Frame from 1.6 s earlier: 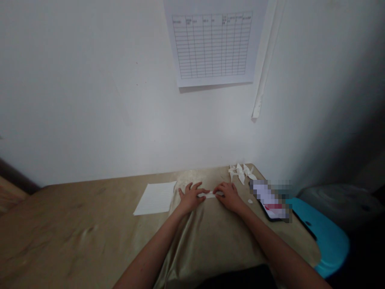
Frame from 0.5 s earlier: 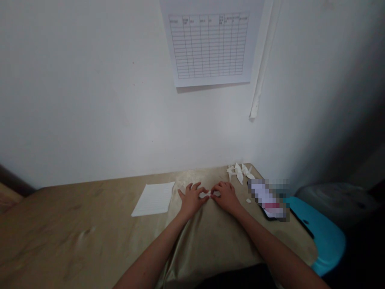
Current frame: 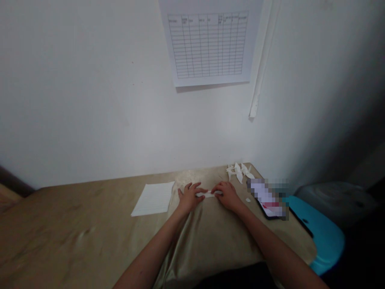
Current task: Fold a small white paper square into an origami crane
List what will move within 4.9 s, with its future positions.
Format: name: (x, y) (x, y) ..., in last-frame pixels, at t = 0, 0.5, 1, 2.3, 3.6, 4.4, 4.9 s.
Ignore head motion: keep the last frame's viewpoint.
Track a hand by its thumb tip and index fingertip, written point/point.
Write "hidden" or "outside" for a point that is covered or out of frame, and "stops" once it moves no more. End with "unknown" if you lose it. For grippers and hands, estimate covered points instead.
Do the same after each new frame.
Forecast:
left hand: (203, 197)/(206, 191) (200, 198)/(205, 191) (203, 199)/(204, 191) (205, 190)/(206, 188) (204, 188)/(204, 185) (207, 192)/(207, 192) (207, 193)/(207, 192)
right hand: (217, 195)/(212, 193) (219, 195)/(213, 194) (218, 196)/(212, 191) (213, 190)/(213, 187) (213, 192)/(212, 190) (213, 191)/(212, 181) (215, 191)/(213, 183)

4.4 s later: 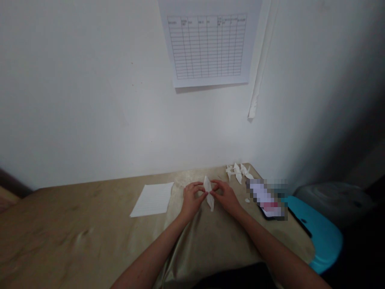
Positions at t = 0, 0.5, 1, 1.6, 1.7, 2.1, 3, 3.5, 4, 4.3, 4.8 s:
right hand: (212, 192)/(211, 181) (214, 192)/(212, 183) (213, 192)/(213, 189) (210, 192)/(211, 193) (211, 192)/(212, 192) (211, 192)/(212, 192) (211, 192)/(212, 193) (210, 191)/(211, 194) (211, 192)/(212, 194) (212, 190)/(212, 193) (213, 189)/(215, 188)

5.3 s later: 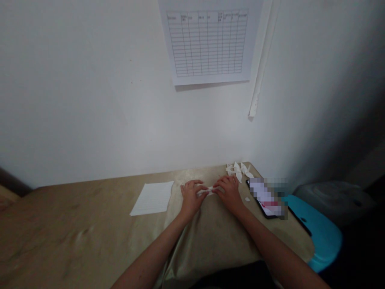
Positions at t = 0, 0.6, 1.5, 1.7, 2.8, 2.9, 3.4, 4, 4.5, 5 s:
left hand: (207, 192)/(208, 190) (208, 193)/(207, 192) (205, 192)/(204, 191) (203, 191)/(202, 190) (207, 192)/(203, 194) (205, 192)/(204, 193) (202, 191)/(200, 192) (196, 189)/(197, 190) (199, 188)/(199, 189) (205, 191)/(205, 186)
right hand: (213, 188)/(213, 188) (212, 191)/(212, 192) (214, 188)/(216, 192) (216, 189)/(215, 191) (211, 192)/(212, 194) (212, 192)/(212, 193) (214, 189)/(216, 191) (219, 186)/(219, 188) (221, 184)/(218, 180) (215, 187)/(215, 190)

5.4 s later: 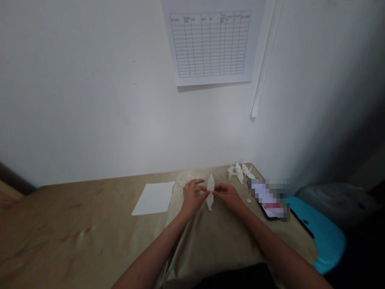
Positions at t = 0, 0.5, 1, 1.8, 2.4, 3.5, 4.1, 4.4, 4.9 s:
right hand: (213, 191)/(212, 192) (212, 190)/(213, 194) (211, 191)/(214, 197) (212, 190)/(214, 195) (215, 190)/(216, 187) (215, 191)/(217, 192) (218, 189)/(220, 190) (220, 186)/(221, 187) (221, 184)/(223, 181)

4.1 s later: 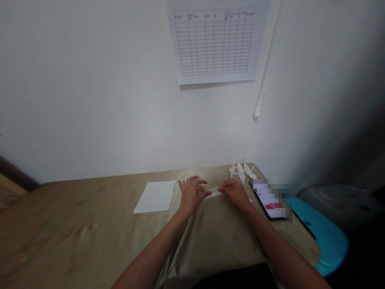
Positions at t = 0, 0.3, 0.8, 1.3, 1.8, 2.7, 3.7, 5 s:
partly folded white paper crane: (214, 192) (213, 190) (214, 187) (213, 191) (212, 188) (212, 184) (212, 189) (212, 195)
right hand: (219, 188)/(221, 189) (222, 186)/(222, 187) (222, 184)/(225, 181) (216, 190)/(218, 191) (215, 189)/(216, 190) (215, 189)/(215, 186) (216, 190)/(215, 191) (214, 194)/(212, 192)

